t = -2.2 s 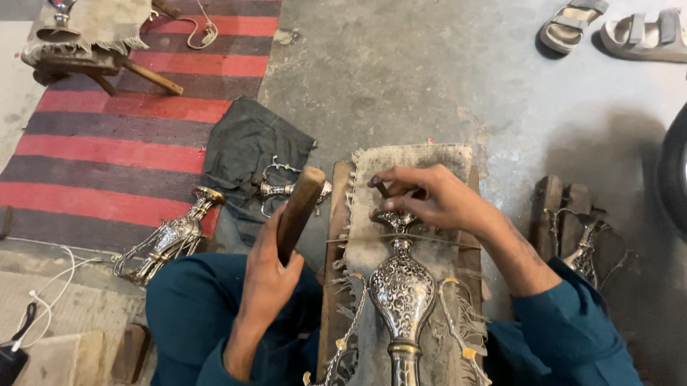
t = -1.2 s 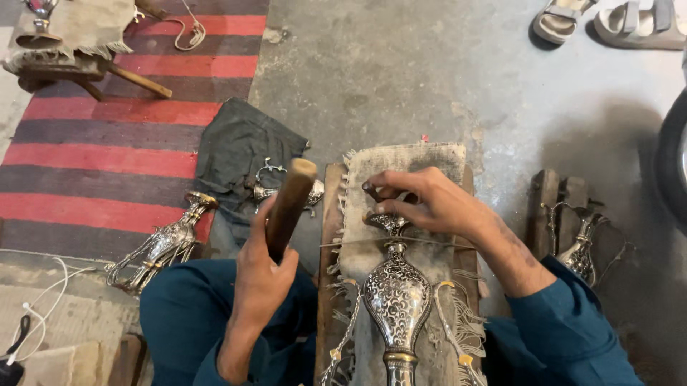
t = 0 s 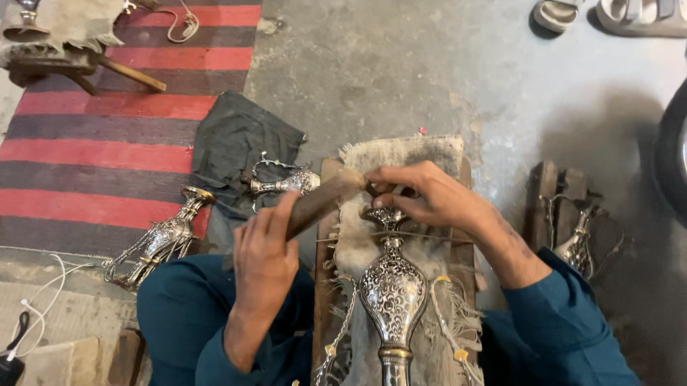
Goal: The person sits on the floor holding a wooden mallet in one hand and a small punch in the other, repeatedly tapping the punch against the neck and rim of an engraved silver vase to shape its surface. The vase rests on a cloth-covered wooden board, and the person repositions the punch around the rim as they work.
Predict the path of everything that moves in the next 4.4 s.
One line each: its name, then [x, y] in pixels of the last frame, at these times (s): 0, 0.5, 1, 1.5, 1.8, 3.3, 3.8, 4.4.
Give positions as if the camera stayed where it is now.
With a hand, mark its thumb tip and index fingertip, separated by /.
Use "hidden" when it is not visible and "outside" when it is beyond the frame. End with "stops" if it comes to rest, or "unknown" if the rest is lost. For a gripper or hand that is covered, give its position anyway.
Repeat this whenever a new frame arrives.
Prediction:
wooden mallet: [303, 214] [295, 215] [302, 206] [291, 196] [302, 205] [248, 203] [296, 195] [301, 188]
small metal punch: [375, 192] [372, 191] [382, 195] [382, 189] [384, 194] [393, 190] [386, 196] [385, 193]
left hand: [289, 236]/[284, 189] [285, 238]/[283, 190] [291, 238]/[287, 184] [288, 230]/[283, 175] [282, 226]/[293, 173] [290, 238]/[272, 191] [281, 213]/[299, 163] [281, 216]/[296, 155]
right hand: [378, 202]/[363, 178] [380, 203]/[364, 177] [389, 208]/[373, 181] [385, 204]/[376, 173] [387, 204]/[376, 177] [393, 204]/[381, 173] [388, 210]/[379, 184] [387, 205]/[383, 176]

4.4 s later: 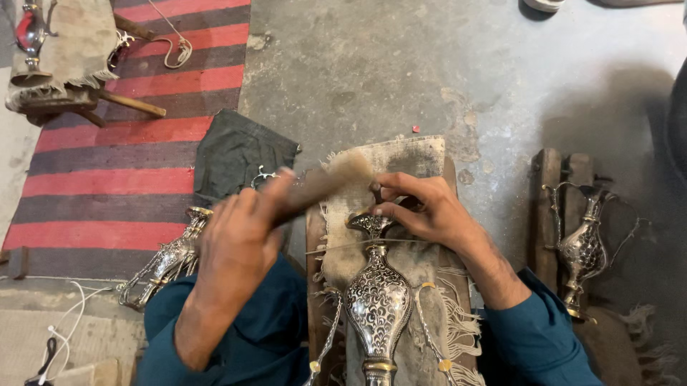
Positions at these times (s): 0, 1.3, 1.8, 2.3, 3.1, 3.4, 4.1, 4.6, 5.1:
wooden mallet: [292, 200] [283, 207] [291, 210] [296, 207] [304, 200] [292, 202] [295, 196] [287, 201] [305, 206]
small metal punch: [378, 197] [377, 198] [385, 201] [391, 207] [385, 202] [385, 201] [384, 201] [389, 199] [394, 212]
left hand: [276, 229]/[282, 170] [270, 219]/[279, 172] [283, 242]/[283, 186] [270, 217]/[296, 171] [279, 225]/[299, 168] [275, 218]/[295, 166] [275, 217]/[289, 170] [264, 223]/[280, 173] [286, 227]/[301, 173]
right hand: [381, 209]/[375, 181] [380, 211]/[369, 184] [390, 213]/[381, 187] [387, 218]/[380, 194] [386, 214]/[381, 196] [386, 213]/[379, 190] [385, 213]/[379, 190] [391, 212]/[382, 186] [398, 221]/[389, 200]

